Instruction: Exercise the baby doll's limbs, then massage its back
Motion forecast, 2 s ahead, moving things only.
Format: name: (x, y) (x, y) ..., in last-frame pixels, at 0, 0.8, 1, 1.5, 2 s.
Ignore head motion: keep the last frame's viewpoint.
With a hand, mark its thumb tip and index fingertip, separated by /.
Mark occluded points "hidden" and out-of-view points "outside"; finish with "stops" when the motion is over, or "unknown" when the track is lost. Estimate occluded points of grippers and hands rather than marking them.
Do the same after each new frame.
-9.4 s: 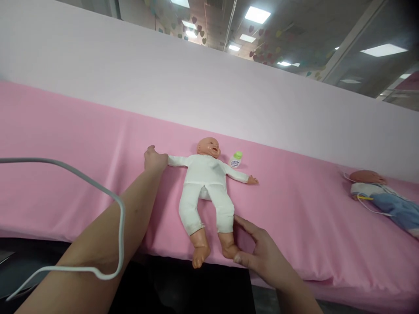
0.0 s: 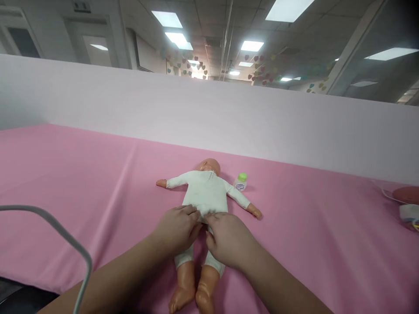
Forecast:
left hand: (200, 225)/(200, 225) (201, 217)/(210, 199) (203, 217)/(211, 198) (207, 205)/(209, 189) (208, 201)/(209, 180)
right hand: (210, 232)/(206, 230) (208, 222)/(209, 197) (208, 223)/(210, 196) (204, 218)/(212, 188) (207, 203)/(215, 182)

